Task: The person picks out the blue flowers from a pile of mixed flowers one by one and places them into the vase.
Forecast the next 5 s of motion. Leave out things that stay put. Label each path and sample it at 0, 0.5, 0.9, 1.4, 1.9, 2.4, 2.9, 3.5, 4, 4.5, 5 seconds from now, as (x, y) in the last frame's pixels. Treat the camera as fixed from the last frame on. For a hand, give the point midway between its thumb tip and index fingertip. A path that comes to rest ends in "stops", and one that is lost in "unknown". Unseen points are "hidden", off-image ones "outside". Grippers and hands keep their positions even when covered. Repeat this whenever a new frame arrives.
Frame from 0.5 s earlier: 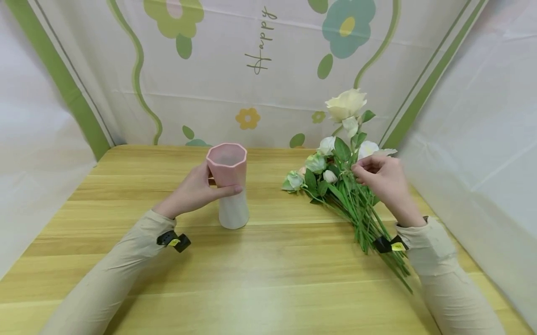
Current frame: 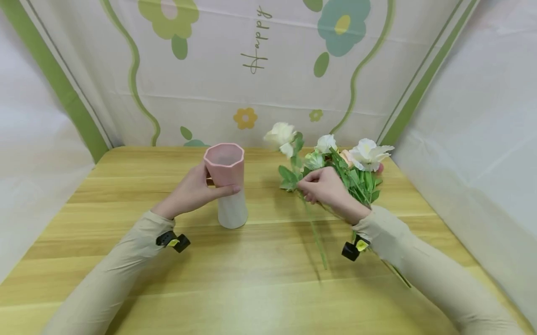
cream rose with bud and leafy stem: (280, 135) (254, 164) (253, 175) stops
right hand: (300, 188) (279, 205) (278, 213) (304, 196) (361, 181) (364, 192) (369, 198) (371, 198) (369, 197) stops

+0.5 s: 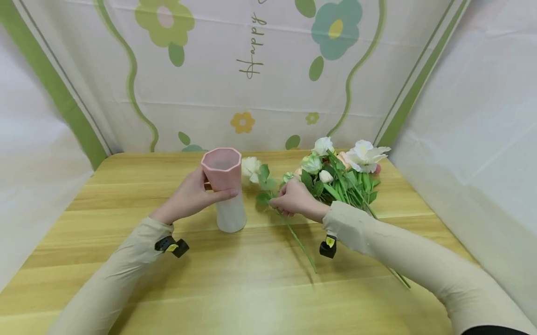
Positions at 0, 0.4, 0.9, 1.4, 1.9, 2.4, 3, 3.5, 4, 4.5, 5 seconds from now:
cream rose with bud and leafy stem: (251, 167) (251, 178) stops
right hand: (277, 208) (277, 216) (301, 198) (358, 182) (362, 192) (366, 198) (368, 198) (366, 198) (364, 195) stops

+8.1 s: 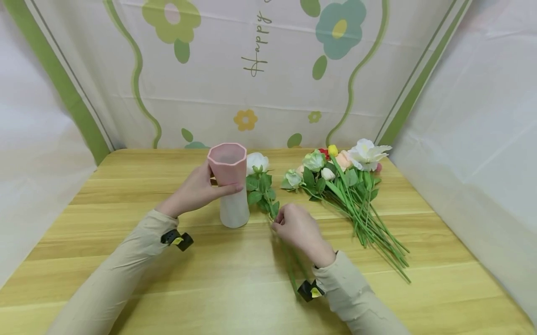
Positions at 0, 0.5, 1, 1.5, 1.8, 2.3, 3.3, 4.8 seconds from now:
right hand: (274, 229) (269, 230) (268, 228) (280, 220) (288, 219) (346, 197) (374, 205) (377, 209)

